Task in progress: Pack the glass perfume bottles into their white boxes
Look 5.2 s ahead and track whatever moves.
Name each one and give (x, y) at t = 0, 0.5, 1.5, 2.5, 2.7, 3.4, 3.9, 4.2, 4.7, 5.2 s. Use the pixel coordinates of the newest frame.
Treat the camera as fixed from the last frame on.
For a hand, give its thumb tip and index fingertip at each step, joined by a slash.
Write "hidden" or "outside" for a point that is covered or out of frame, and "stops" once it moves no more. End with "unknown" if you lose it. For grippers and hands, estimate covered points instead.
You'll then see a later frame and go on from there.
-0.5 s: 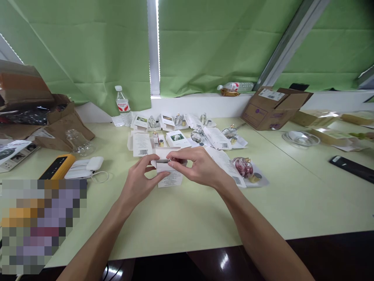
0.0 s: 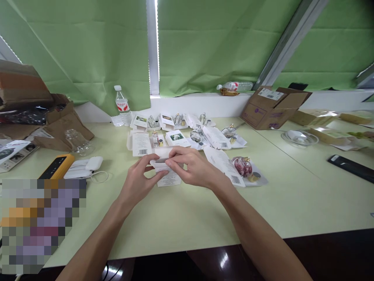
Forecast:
white perfume box with green flower picture: (168, 172) (169, 171) (166, 171) (173, 180) (173, 179) (171, 178) stops
left hand: (165, 171)/(161, 160) (166, 171)/(161, 160) (164, 173)/(165, 163) (168, 194)/(170, 171) (168, 193)/(169, 170) (168, 191)/(169, 170) (166, 188)/(168, 169) stops
right hand: (169, 163)/(171, 173) (170, 165)/(167, 171) (170, 172)/(169, 179) (172, 180)/(168, 166) (171, 179)/(168, 172) (170, 176)/(169, 171) (169, 175)/(168, 171) (170, 175)/(169, 172) (169, 174)/(167, 169) (184, 154)/(173, 152)

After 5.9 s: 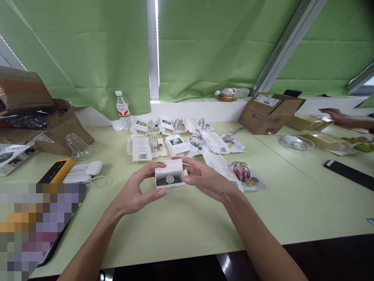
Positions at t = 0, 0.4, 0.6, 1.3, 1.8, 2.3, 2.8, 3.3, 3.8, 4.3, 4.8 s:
left hand: (165, 189)/(167, 168) (162, 177)/(165, 168) (161, 177)/(165, 169) (162, 178)/(165, 168) (163, 178)/(165, 168) (160, 174)/(164, 166) stops
right hand: (184, 176)/(173, 157) (180, 186)/(170, 162) (178, 185)/(169, 165) (177, 174)/(168, 167) (176, 171)/(169, 172) (176, 172)/(168, 172) (175, 172)/(168, 169) stops

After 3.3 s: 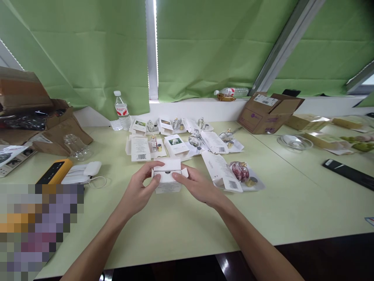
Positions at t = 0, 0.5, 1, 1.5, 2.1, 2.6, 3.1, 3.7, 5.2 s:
white perfume box with green flower picture: (168, 178) (168, 178) (168, 178) (168, 177) (167, 177) (167, 178) (167, 178) (167, 178) (174, 164)
left hand: (159, 174)/(164, 166) (159, 174)/(164, 167) (159, 173)/(163, 167) (160, 172)/(163, 166) (151, 164)/(162, 165) (158, 169)/(161, 165) (158, 169)/(159, 162) (159, 169)/(157, 157) (174, 166)/(170, 158)
right hand: (174, 172)/(165, 167) (174, 172)/(166, 167) (173, 171)/(167, 167) (173, 170)/(167, 168) (184, 156)/(170, 159) (183, 158)/(170, 160) (178, 164)/(169, 165) (175, 169)/(167, 163) (179, 166)/(178, 158)

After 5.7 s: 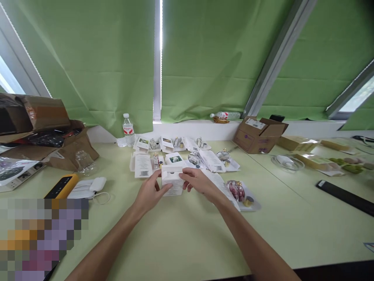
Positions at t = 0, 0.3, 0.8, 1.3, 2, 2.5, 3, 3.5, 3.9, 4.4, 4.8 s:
left hand: (171, 185)/(166, 174) (166, 181)/(165, 167) (166, 179)/(166, 172) stops
right hand: (179, 174)/(178, 179) (178, 173)/(175, 173) (182, 176)/(177, 171) (182, 174)/(177, 172) (182, 174)/(177, 171) (182, 174)/(177, 170) (182, 174)/(177, 171) (182, 175)/(177, 171) (181, 175)/(177, 171) (181, 175)/(177, 173) (181, 176)/(177, 174)

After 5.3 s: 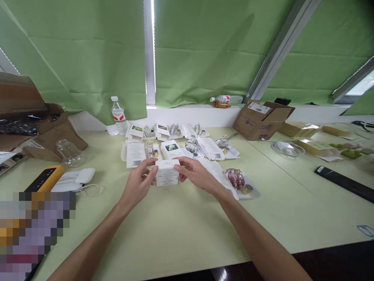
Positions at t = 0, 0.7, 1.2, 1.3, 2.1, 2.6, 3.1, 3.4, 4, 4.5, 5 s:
left hand: (157, 168)/(158, 162) (157, 168)/(159, 162) (157, 168)/(158, 161) (157, 168)/(159, 161) (158, 168)/(158, 162) (158, 168)/(158, 163) (154, 165)/(159, 168) (159, 172)/(163, 169) (165, 182)/(164, 162) (168, 185)/(163, 173) (165, 182)/(162, 173)
right hand: (176, 165)/(172, 164) (176, 165)/(171, 165) (176, 165)/(171, 165) (176, 165)/(172, 165) (175, 165)/(177, 171) (175, 165)/(180, 173) (176, 164)/(176, 172) (176, 164)/(174, 174) (177, 174)/(177, 182) (178, 173)/(179, 183) (180, 169)/(178, 180)

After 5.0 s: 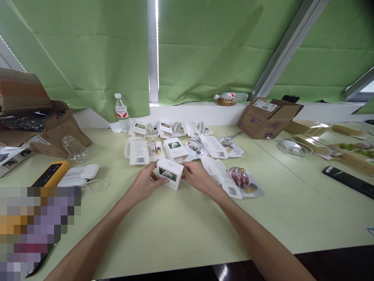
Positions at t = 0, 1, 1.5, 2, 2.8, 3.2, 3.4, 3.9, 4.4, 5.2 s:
white perfume box with green flower picture: (169, 174) (171, 171) (171, 171) (171, 172) (170, 170) (170, 170) (170, 170) (170, 171) (170, 172) (136, 180)
left hand: (168, 179)/(165, 171) (164, 169)/(164, 171) (164, 170)/(164, 158) (164, 168)/(164, 159) (165, 172)/(162, 154) (166, 173)/(162, 160) (167, 177)/(166, 168) (167, 176)/(166, 172) (166, 172)/(167, 171) (146, 186)/(144, 158)
right hand: (183, 167)/(181, 177) (183, 158)/(178, 165) (181, 160)/(176, 154) (178, 165)/(173, 156) (176, 167)/(176, 152) (176, 169)/(176, 166) (175, 173)/(176, 169) (175, 177)/(176, 172) (177, 171)/(171, 169) (169, 180)/(166, 177)

